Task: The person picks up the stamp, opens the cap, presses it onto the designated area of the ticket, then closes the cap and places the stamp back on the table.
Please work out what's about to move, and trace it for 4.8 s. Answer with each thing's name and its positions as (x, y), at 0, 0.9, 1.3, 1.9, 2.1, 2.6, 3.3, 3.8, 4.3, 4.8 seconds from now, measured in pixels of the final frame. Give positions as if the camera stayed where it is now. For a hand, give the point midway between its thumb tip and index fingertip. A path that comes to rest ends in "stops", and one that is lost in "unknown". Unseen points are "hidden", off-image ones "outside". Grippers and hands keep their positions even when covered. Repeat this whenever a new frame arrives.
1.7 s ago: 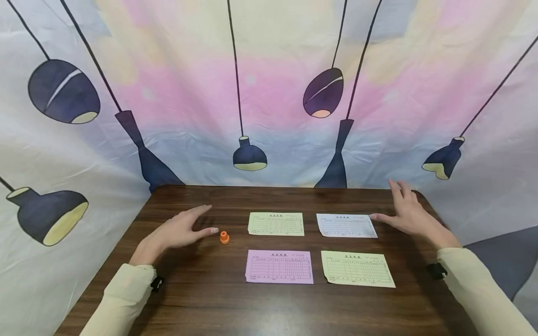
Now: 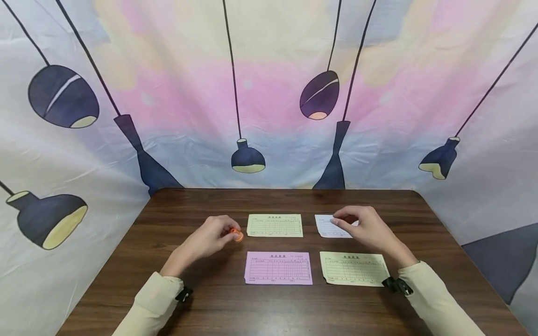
small orange stamp: (235, 233) (271, 240) (276, 240) (277, 236) (277, 237) (278, 237) (265, 238) (232, 234) (198, 229) (182, 231)
round orange stamp cap: (240, 237) (279, 241) (285, 239) (285, 236) (286, 237) (286, 237) (280, 238) (269, 239) (254, 247) (238, 247)
left hand: (231, 235) (266, 242) (272, 243) (273, 238) (273, 239) (274, 240) (259, 239) (226, 236) (189, 231) (173, 233)
right hand: (325, 222) (288, 240) (277, 243) (277, 240) (277, 240) (278, 241) (271, 244) (259, 244) (245, 251) (231, 251)

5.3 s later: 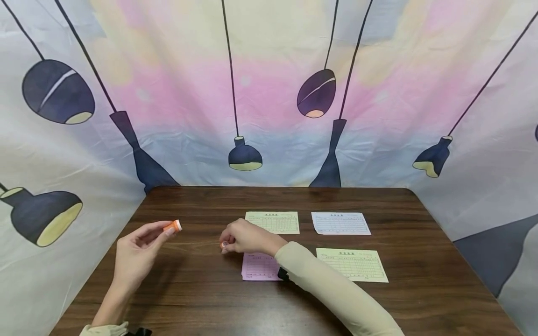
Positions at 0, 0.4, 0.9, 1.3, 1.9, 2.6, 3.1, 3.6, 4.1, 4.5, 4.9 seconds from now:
small orange stamp: (173, 227) (174, 228) (172, 228) (172, 228) (182, 224) (214, 216) (236, 217) (253, 217) (260, 214) (271, 216) (280, 216)
left hand: (164, 229) (164, 229) (163, 229) (164, 230) (173, 224) (206, 214) (231, 214) (250, 217) (259, 216) (269, 217) (277, 219)
right hand: (214, 250) (211, 255) (210, 256) (210, 256) (211, 242) (243, 232) (272, 226) (285, 226) (283, 228) stops

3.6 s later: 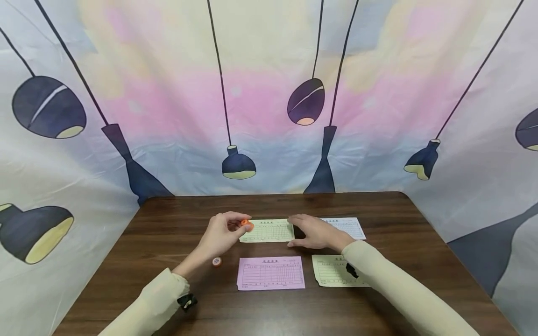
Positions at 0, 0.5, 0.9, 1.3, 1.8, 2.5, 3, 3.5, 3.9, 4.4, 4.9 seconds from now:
small orange stamp: (247, 225) (255, 222) (266, 223) (275, 223) (276, 222) (278, 224) (276, 227) stops
left hand: (244, 224) (253, 223) (264, 225) (272, 225) (274, 223) (277, 228) (275, 235) stops

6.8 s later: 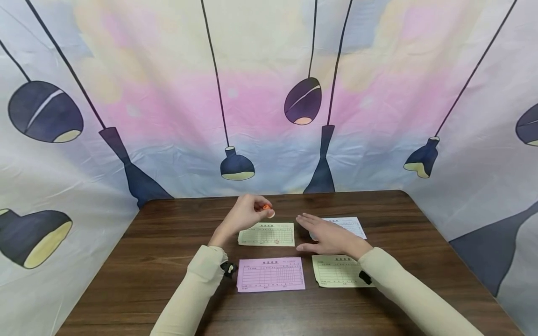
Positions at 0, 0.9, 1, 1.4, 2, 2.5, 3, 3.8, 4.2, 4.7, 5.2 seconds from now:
small orange stamp: (267, 209) (290, 205) (291, 206) (300, 210) (318, 214) (326, 215) (345, 214) (355, 224) stops
left hand: (266, 211) (289, 207) (290, 208) (298, 211) (318, 215) (326, 217) (344, 215) (354, 227) (350, 233) stops
right hand: (290, 234) (329, 234) (332, 235) (343, 233) stops

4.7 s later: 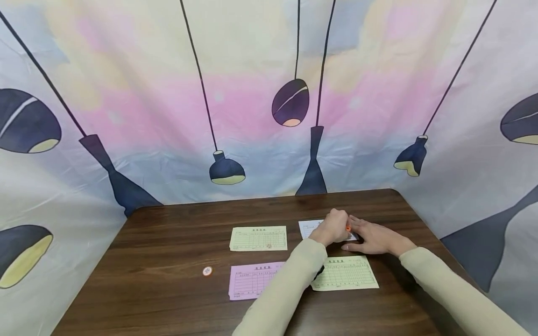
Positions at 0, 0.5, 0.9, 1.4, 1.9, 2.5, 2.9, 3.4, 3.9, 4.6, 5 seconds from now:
small orange stamp: (348, 228) (349, 227) (348, 227) (348, 227) (347, 227) (338, 217) (323, 217) (301, 221) (283, 237) (278, 261) (276, 269)
left hand: (342, 235) (341, 233) (342, 233) (342, 235) (343, 235) (337, 222) (323, 223) (301, 226) (282, 242) (276, 264) (275, 273)
right hand: (336, 235) (335, 234) (336, 234) (336, 234) (337, 233) (337, 232) (337, 232) (333, 232) (319, 243) (297, 274) (289, 288)

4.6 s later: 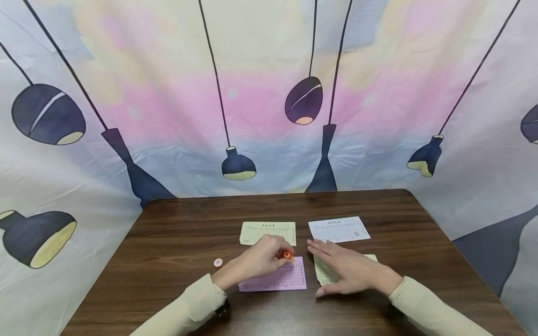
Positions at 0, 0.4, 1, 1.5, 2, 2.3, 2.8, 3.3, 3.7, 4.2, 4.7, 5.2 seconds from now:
small orange stamp: (288, 256) (286, 264) (284, 268) (292, 268) (296, 271) stops
left hand: (285, 259) (285, 268) (284, 273) (291, 272) (294, 277) (294, 280) (292, 279) (290, 279) (290, 280) stops
right hand: (306, 270) (297, 282) (292, 284) (293, 289) stops

